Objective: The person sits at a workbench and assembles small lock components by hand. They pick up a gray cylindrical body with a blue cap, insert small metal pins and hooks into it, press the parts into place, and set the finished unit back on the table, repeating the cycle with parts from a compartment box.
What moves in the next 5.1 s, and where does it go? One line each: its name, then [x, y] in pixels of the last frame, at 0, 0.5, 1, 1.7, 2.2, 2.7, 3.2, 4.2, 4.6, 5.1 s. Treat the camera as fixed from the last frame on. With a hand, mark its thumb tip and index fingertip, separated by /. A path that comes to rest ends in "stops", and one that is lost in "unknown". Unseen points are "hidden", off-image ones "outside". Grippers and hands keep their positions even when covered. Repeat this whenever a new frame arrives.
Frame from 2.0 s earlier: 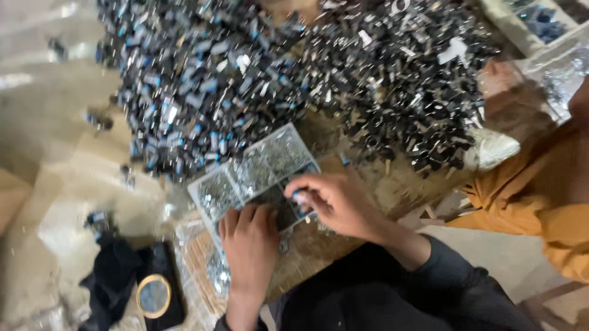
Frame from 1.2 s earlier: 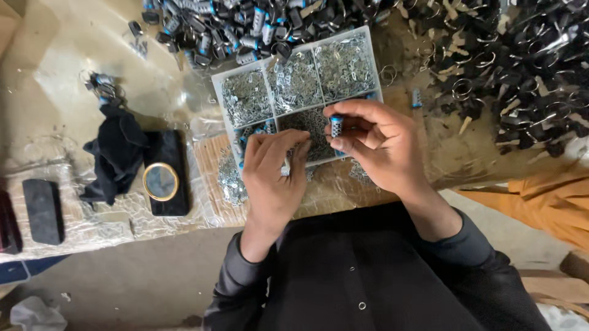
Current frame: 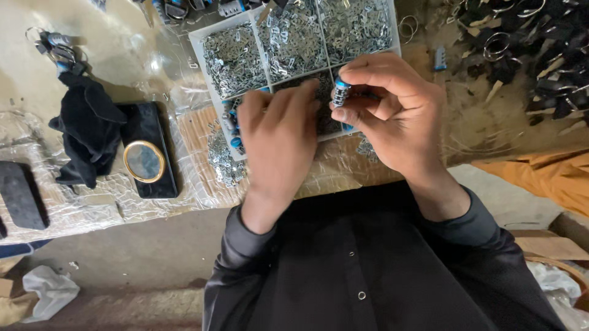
gray lock cylinder with blue cap: [340, 94] [340, 97] [335, 98] [342, 87] [336, 100] [334, 100] [327, 108] [337, 103] [342, 91] [338, 103]
left hand: [311, 103]/[309, 89] [318, 106]/[313, 106] [308, 107]/[298, 87] [317, 102]/[312, 95] [318, 102]/[306, 88] [310, 102]/[293, 89] [318, 112]/[301, 104] [321, 111]/[316, 101] [308, 104]/[307, 86] [323, 110]/[312, 93]
right hand: [336, 109]/[346, 78] [335, 113]/[345, 84] [333, 112]/[341, 83] [336, 106]/[347, 80] [333, 113]/[343, 85] [332, 113]/[341, 85] [326, 126]/[333, 103] [337, 114]/[345, 92] [340, 106]/[345, 76] [339, 112]/[346, 97]

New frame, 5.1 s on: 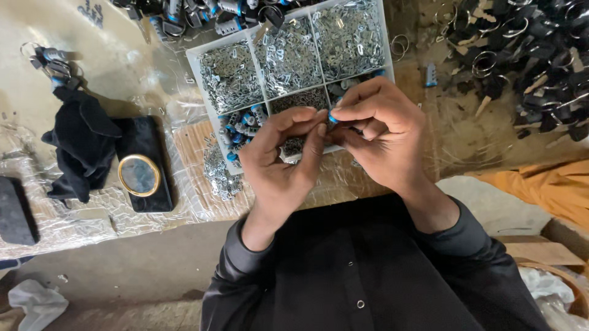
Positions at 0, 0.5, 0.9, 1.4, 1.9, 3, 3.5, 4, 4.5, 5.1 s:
left hand: [317, 128]/[306, 112] [318, 135]/[300, 126] [309, 121]/[304, 110] [319, 122]/[300, 118] [313, 120]/[309, 109] [314, 128]/[300, 114] [306, 120]/[300, 109] [319, 124]/[299, 120] [306, 119]/[303, 108] [310, 126]/[294, 113]
right hand: [333, 128]/[339, 116] [329, 135]/[328, 123] [330, 128]/[336, 100] [325, 133]/[339, 115] [328, 124]/[337, 98] [332, 127]/[334, 111] [327, 127]/[332, 99] [328, 130]/[340, 113] [326, 128]/[336, 102] [331, 127]/[334, 111]

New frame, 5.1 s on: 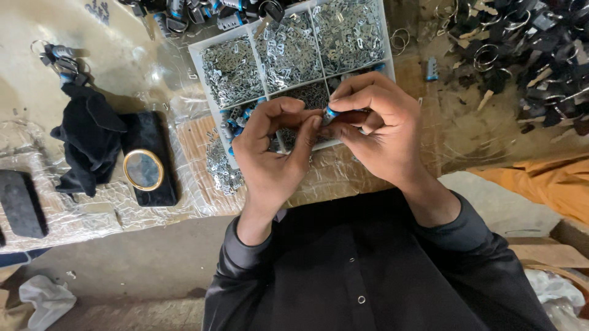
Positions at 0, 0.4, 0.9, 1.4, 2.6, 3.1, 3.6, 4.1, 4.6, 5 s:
gray lock cylinder with blue cap: [329, 116] [326, 114] [409, 149] [436, 202] [443, 159] [419, 194] [347, 222] [399, 225] [394, 228] [394, 234]
left hand: [312, 120]/[295, 108] [304, 124]/[285, 116] [348, 157]/[351, 147] outside [376, 189]/[381, 179] [286, 190]/[285, 181] [299, 193]/[295, 186] [339, 172]/[340, 164] [343, 189]/[348, 178] [349, 178]/[350, 153]
right hand: [333, 122]/[335, 105] [330, 125]/[332, 99] [402, 168]/[417, 136] [426, 213]/[441, 192] [430, 174]/[457, 151] [411, 210]/[429, 189] [350, 238]/[351, 214] [396, 238]/[402, 216] [396, 239]/[397, 220] [392, 245]/[397, 226]

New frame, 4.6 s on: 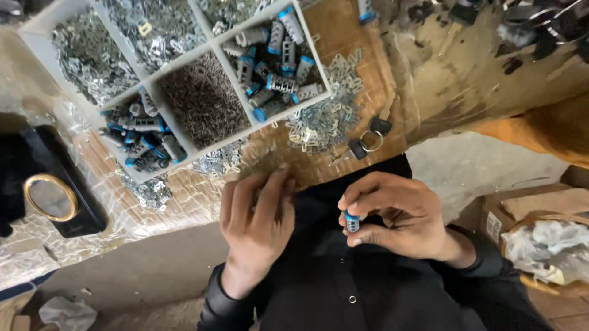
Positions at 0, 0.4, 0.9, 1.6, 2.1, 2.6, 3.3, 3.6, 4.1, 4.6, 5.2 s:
gray lock cylinder with blue cap: [352, 222] [349, 232] [353, 211] [330, 214] [308, 216] [330, 222] [309, 218] [300, 222] [306, 224] [307, 253] [316, 213]
left hand: [284, 184]/[283, 171] [284, 171]/[273, 141] [291, 186]/[278, 162] [265, 217]/[262, 217] [304, 224]/[307, 218] [306, 212]/[297, 202] [291, 225]/[290, 223] [289, 223]/[279, 222] [298, 242]/[296, 227] [296, 255]/[280, 233] [271, 205]/[255, 189]
right hand: [357, 234]/[354, 212] [349, 245]/[350, 222] [354, 229]/[355, 206] [333, 230]/[330, 199] [325, 235]/[313, 210] [333, 237]/[328, 208] [316, 231]/[309, 205] [308, 235]/[299, 210] [319, 239]/[305, 217] [312, 262]/[295, 239] [321, 232]/[314, 200]

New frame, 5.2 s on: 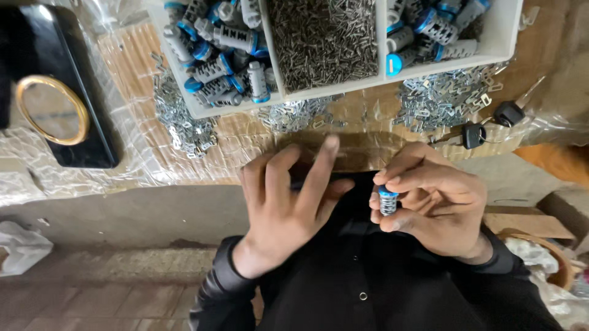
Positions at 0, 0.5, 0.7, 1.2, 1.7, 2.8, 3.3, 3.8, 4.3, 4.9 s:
gray lock cylinder with blue cap: [387, 201] [372, 200] [372, 199] [386, 213] [374, 208] [357, 204] [329, 211] [339, 222] [342, 237] [353, 213]
left hand: [326, 180]/[321, 158] [355, 211]/[355, 216] [361, 216]/[366, 210] [332, 177]/[340, 167] [369, 226]/[374, 221] [338, 223]/[349, 221] [266, 173]/[229, 148] [264, 172]/[221, 143] [266, 177]/[223, 148] [282, 183]/[270, 163]
right hand: [387, 224]/[391, 186] [381, 214]/[376, 186] [375, 219]/[370, 187] [390, 230]/[390, 198] [381, 229]/[379, 200] [362, 217]/[359, 185] [337, 230]/[327, 198] [344, 237]/[335, 204] [346, 246]/[338, 218] [359, 227]/[354, 197]

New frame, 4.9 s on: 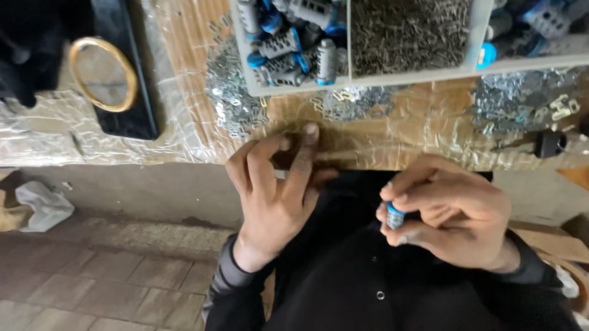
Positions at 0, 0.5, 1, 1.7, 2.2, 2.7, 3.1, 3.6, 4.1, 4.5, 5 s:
gray lock cylinder with blue cap: [395, 216] [383, 210] [537, 222] [403, 199] [377, 327] hidden hidden hidden hidden hidden hidden
pair of black-headed keys on a ring: [563, 145] [563, 145] [563, 145] [308, 195] [329, 300] hidden hidden hidden hidden hidden hidden
left hand: [318, 176]/[309, 154] [369, 216]/[371, 217] [473, 204]/[501, 178] [351, 194]/[333, 182] [383, 288]/[418, 287] outside outside outside outside outside [432, 13]/outside
right hand: [398, 232]/[398, 200] [393, 222]/[393, 193] [544, 243]/[542, 207] [421, 194]/[417, 182] [431, 225]/[438, 203] outside outside [478, 2]/outside [480, 8]/outside [478, 5]/outside outside

